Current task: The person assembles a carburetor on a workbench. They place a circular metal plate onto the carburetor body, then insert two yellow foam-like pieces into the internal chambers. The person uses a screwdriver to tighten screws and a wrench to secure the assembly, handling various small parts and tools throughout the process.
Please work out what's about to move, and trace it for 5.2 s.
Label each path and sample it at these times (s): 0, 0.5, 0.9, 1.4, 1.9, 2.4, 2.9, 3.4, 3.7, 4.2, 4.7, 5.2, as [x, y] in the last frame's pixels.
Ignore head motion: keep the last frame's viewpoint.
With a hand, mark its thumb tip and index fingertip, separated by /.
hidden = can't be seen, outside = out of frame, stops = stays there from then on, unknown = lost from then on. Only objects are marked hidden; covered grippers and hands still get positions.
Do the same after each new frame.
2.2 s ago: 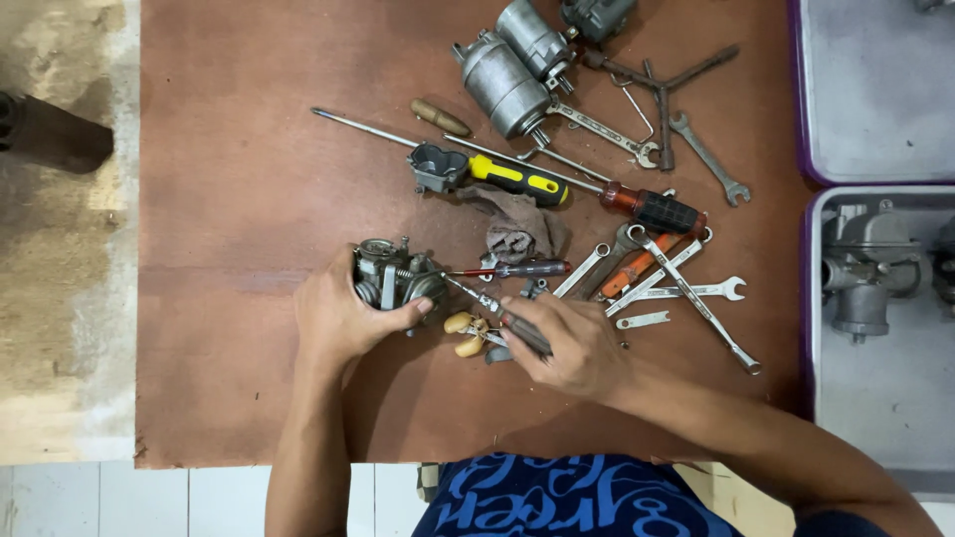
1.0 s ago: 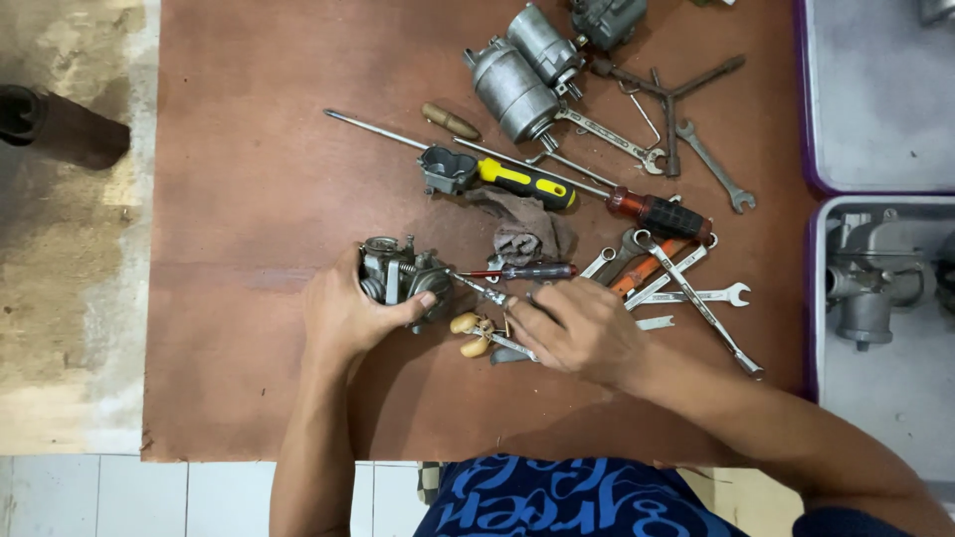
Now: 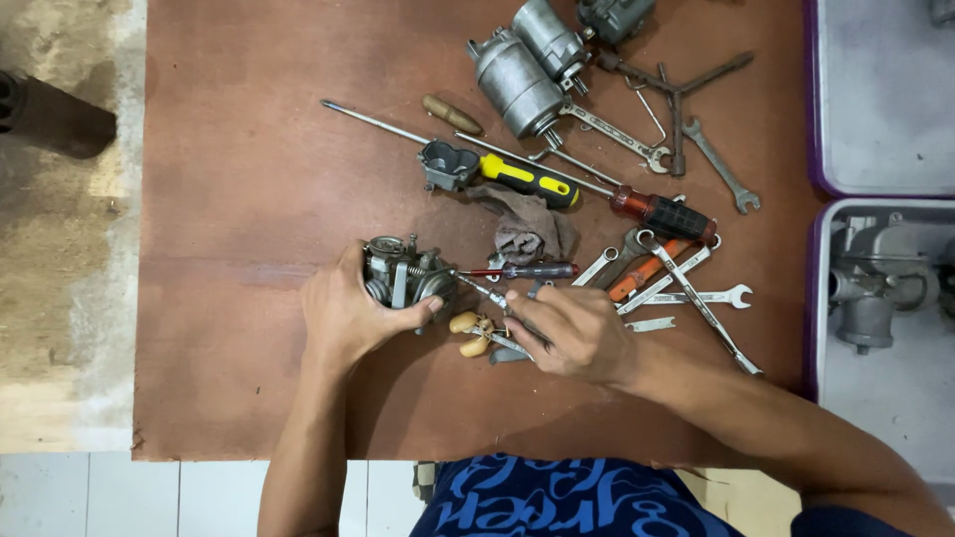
left hand: [435, 310]/[378, 269] [444, 313]/[381, 271] [435, 301]/[376, 271] [440, 326]/[379, 264] [445, 317]/[373, 267] [440, 329]/[383, 274] [443, 324]/[383, 271] [443, 325]/[384, 271] [445, 326]/[384, 271] stops

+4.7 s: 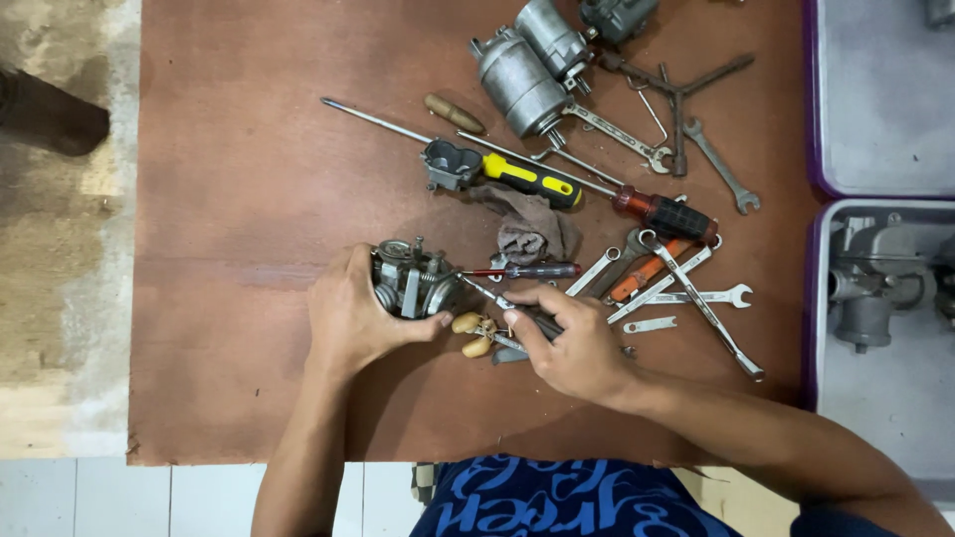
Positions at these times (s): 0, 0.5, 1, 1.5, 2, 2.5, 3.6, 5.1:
grey metal carburetor body: [415, 280] [418, 280] [412, 278] [416, 285] [430, 301] [419, 286] [402, 256] [415, 271]
brown-handled screwdriver: [510, 307] [512, 307] [532, 291] [545, 255] [567, 258] stops
left hand: [446, 332]/[383, 269] [450, 329]/[388, 272] [447, 316]/[387, 268] [449, 326]/[394, 264] [445, 355]/[422, 255] [439, 329]/[408, 265] [408, 265]/[386, 247] [415, 335]/[397, 228]
right hand: [512, 317]/[503, 302] [513, 311]/[505, 302] [539, 304]/[529, 282] [556, 259]/[556, 245] [470, 339]/[459, 269] [448, 292]/[430, 252] [445, 278]/[424, 251] [506, 337]/[490, 315]

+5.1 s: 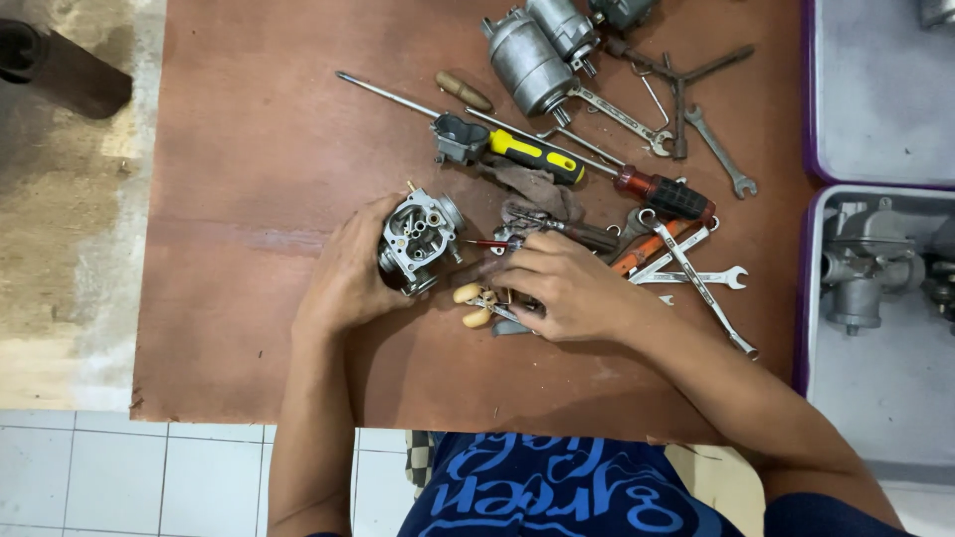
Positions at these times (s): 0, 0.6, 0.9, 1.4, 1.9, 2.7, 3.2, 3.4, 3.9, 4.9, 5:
yellow twin carburetor float: [475, 304] [473, 306] [478, 297] [518, 224] [497, 222] [440, 236] [408, 241] [455, 205] [452, 406] [446, 488] [444, 501]
right hand: [507, 303]/[492, 282] [483, 328]/[472, 278] [489, 322]/[475, 271] [511, 250]/[518, 199] [526, 194]/[497, 201] [468, 259]/[434, 191] [444, 260]/[398, 203] [510, 214]/[464, 140] [503, 304]/[448, 301] [596, 514]/[503, 469] [585, 487]/[493, 415]

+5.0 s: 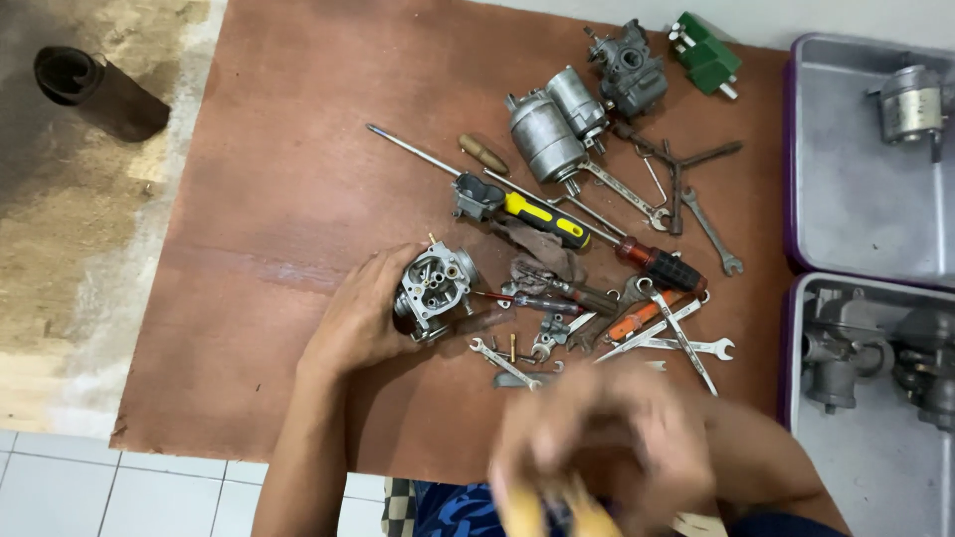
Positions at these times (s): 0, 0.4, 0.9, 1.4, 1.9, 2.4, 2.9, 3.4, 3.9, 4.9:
yellow twin carburetor float: [555, 515] [442, 286] stops
left hand: [425, 346]/[422, 244] [423, 357]/[426, 244] [417, 353]/[424, 247] [417, 355]/[425, 247] [440, 366]/[425, 237] [450, 343]/[427, 239] [453, 341]/[432, 242] [449, 351]/[431, 240] [441, 346]/[429, 237] [437, 348]/[433, 242]
right hand: [623, 531]/[556, 451] [457, 302]/[427, 264] [453, 302]/[417, 259] [456, 304]/[421, 258] [456, 303]/[443, 274] [462, 306]/[454, 279] [476, 300]/[465, 273] [523, 276]/[516, 256] [538, 302]/[536, 293] [533, 357]/[540, 362]

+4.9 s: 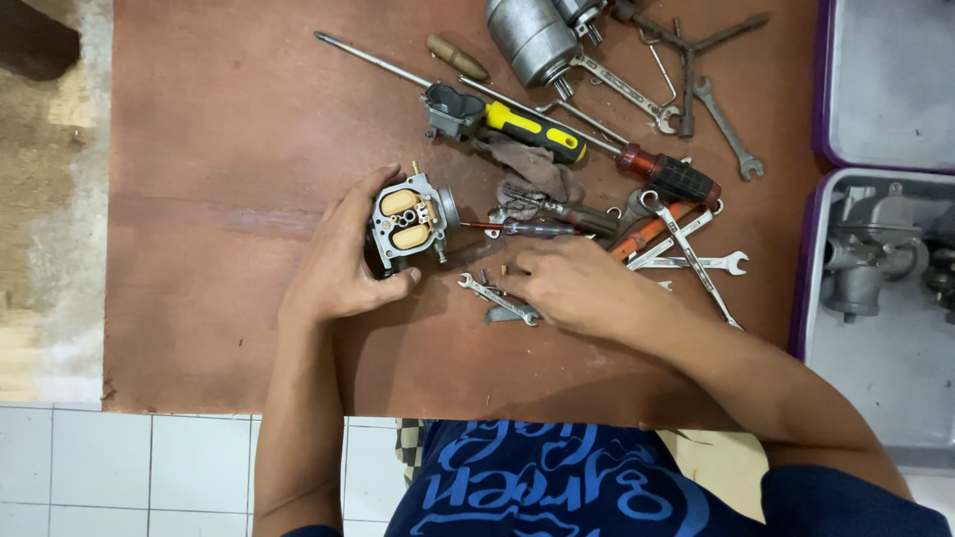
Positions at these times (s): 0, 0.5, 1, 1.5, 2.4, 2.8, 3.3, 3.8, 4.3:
thin metal float pin: hidden hidden hidden [509, 255] [466, 193] [435, 242] [435, 238] [439, 233] [432, 193]
left hand: [413, 288]/[393, 168] [411, 288]/[392, 168] [409, 289]/[389, 169] [413, 291]/[389, 172] [422, 275]/[392, 178] [421, 279]/[392, 181] [423, 270]/[398, 186] [423, 265]/[402, 193] [424, 266]/[404, 197]
right hand: [520, 289]/[527, 294] [512, 287]/[514, 293] [506, 299]/[511, 287] [506, 262]/[520, 262] [472, 201]/[463, 192] [460, 244]/[448, 251] [459, 242]/[449, 248] [466, 240]/[453, 245] [442, 185]/[439, 164]

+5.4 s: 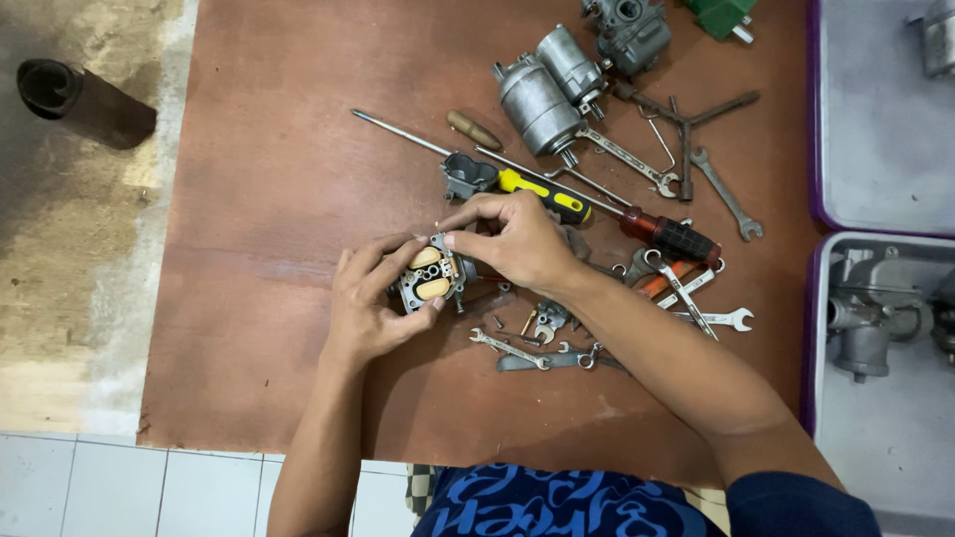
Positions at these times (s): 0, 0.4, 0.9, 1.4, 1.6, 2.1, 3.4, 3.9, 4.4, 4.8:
right hand: [445, 245]/[440, 225] [446, 248]/[439, 228] [444, 248]/[437, 229] [443, 249]/[435, 226] [444, 256]/[436, 227] [440, 257]/[432, 229] [453, 296]/[428, 238] [451, 293]/[431, 246] [450, 291]/[433, 252] [466, 268]/[446, 257]

